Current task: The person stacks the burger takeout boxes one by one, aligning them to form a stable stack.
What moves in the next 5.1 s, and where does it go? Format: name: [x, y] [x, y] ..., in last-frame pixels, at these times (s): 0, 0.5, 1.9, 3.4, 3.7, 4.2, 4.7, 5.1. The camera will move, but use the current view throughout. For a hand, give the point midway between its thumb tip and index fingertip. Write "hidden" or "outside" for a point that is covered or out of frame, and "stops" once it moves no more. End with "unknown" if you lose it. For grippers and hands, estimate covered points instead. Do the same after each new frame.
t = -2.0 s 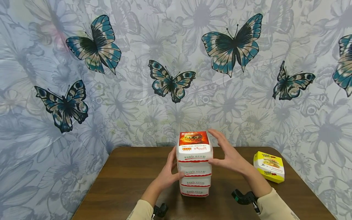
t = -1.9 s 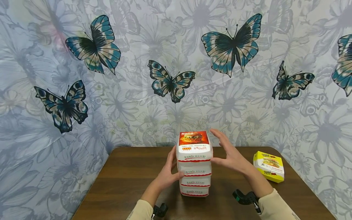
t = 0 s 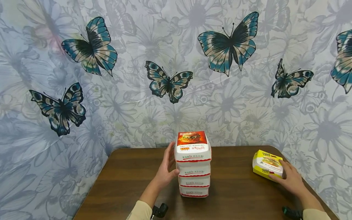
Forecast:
yellow and white burger box: [268, 164] [267, 165] [264, 167] [241, 137] [232, 129] [215, 124] [196, 128] [195, 130]
right hand: [277, 166] [280, 164] [278, 166] [255, 135] [245, 126] [226, 119] [208, 122] [206, 123]

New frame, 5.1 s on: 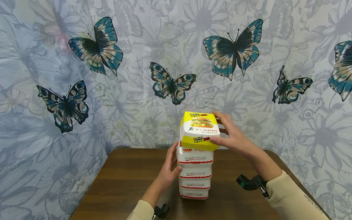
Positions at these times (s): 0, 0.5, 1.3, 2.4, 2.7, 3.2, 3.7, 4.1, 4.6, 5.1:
left hand: [179, 154] [180, 154] [180, 153] [178, 152] [175, 144] [173, 124] [177, 123] [178, 123] stops

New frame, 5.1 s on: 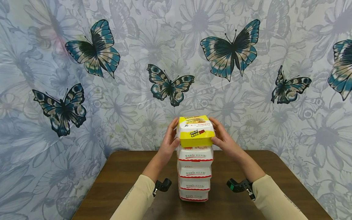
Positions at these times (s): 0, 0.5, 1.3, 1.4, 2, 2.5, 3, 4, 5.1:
yellow and white burger box: [196, 131] [197, 132] [198, 132] [198, 132] [199, 132] [200, 131] [200, 133] [201, 133] [202, 135]
left hand: [178, 127] [178, 128] [180, 131] [180, 131] [179, 147] [183, 149] stops
right hand: [210, 127] [209, 129] [208, 133] [209, 133] [209, 131] [209, 131] [210, 133] [211, 135] [212, 137]

